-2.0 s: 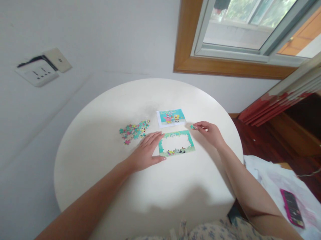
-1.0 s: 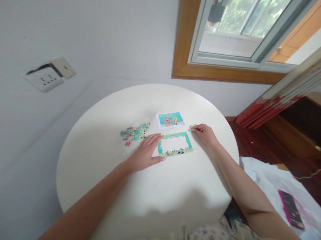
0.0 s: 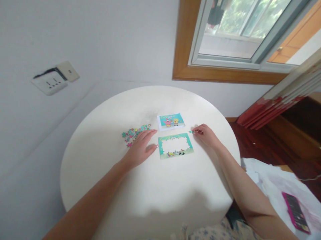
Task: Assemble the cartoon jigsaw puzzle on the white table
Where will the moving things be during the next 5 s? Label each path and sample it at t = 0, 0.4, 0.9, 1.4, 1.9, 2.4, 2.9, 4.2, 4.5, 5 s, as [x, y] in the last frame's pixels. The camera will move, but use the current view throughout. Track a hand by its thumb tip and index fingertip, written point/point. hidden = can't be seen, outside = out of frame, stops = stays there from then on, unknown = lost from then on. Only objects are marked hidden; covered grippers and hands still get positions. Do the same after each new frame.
light turquoise jigsaw piece: hidden hidden hidden hidden hidden [137, 151] [141, 149] [151, 144] stops
left hand: [155, 144]/[158, 132] [144, 136]/[147, 127] [131, 135]/[136, 132] [131, 138]/[133, 138] [135, 142]/[137, 139] [134, 144]/[137, 142] [138, 150]/[140, 147] [148, 146]/[150, 141] [148, 146]/[150, 142] [137, 139]/[141, 135]

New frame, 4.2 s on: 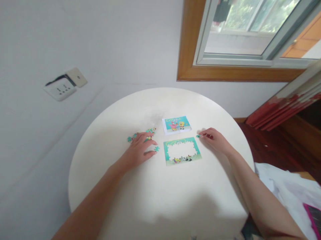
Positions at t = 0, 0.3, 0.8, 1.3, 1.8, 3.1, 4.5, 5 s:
left hand: [154, 151]/[156, 146] [154, 151]/[156, 147] [142, 144]/[146, 140] [136, 139]/[140, 133] [138, 140]/[141, 134] [156, 154]/[167, 158] [132, 138]/[136, 135] [136, 141]/[142, 138]

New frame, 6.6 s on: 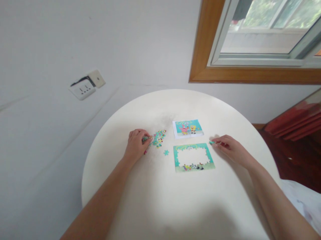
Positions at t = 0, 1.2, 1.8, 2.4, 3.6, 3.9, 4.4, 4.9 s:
left hand: [151, 138]/[149, 137] [153, 141]/[153, 140] [136, 133]/[140, 129] [141, 140]/[143, 138] [139, 142]/[142, 139] [136, 143]/[139, 141] [139, 148]/[142, 146] [145, 149]/[145, 145]
right hand: [215, 144]/[211, 142] [210, 145]/[204, 145] [190, 143]/[183, 141] [167, 132]/[165, 129] [153, 135]/[150, 133] [151, 135]/[146, 136] [152, 143]/[149, 143] [151, 146]/[151, 143]

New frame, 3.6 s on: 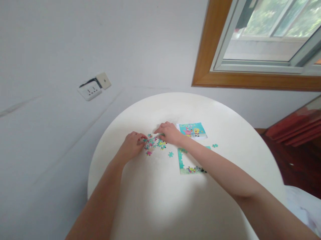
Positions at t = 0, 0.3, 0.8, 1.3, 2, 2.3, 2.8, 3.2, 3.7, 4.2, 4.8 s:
teal and pink patterned jigsaw piece: [147, 146] [147, 146] [148, 147] [149, 146] [149, 147] [152, 144] [171, 141] [199, 146] [197, 151] [194, 152] [194, 152]
left hand: [144, 143]/[147, 140] [141, 144]/[143, 143] [144, 149]/[147, 147] [150, 150]/[150, 146] [151, 152]/[149, 149] [152, 150]/[151, 146] [170, 141]/[169, 145] [199, 146]/[193, 151] [196, 144]/[190, 152] [187, 153]/[192, 151] [188, 153]/[192, 151]
right hand: [158, 136]/[154, 134] [156, 137]/[151, 137] [157, 144]/[154, 144] [156, 147]/[156, 144] [155, 146]/[152, 146] [158, 144]/[150, 141] [173, 145]/[173, 144] [201, 151]/[200, 148] [199, 154]/[198, 151] [195, 155]/[195, 151] [196, 156]/[195, 150]

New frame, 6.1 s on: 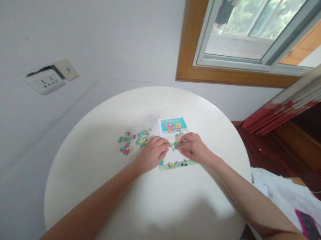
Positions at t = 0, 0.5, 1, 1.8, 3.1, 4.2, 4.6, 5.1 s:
left hand: [168, 151]/[173, 148] [127, 130]/[132, 129] [134, 137]/[137, 135] [136, 139]/[140, 136] [131, 146]/[129, 149] [135, 137]/[139, 132] [124, 136]/[131, 132] [130, 141]/[136, 140]
right hand: [181, 149]/[177, 149] [188, 139]/[183, 138] stops

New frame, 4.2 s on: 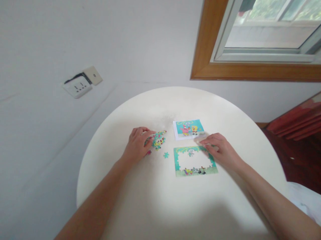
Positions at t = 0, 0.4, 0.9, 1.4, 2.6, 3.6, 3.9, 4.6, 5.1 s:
left hand: [152, 138]/[155, 133] [142, 137]/[147, 133] [147, 142]/[153, 141] [147, 144]/[150, 144] [148, 138]/[147, 138] [138, 152]/[136, 150] [142, 149]/[143, 150] [145, 149]/[146, 149] [147, 148]/[147, 148]

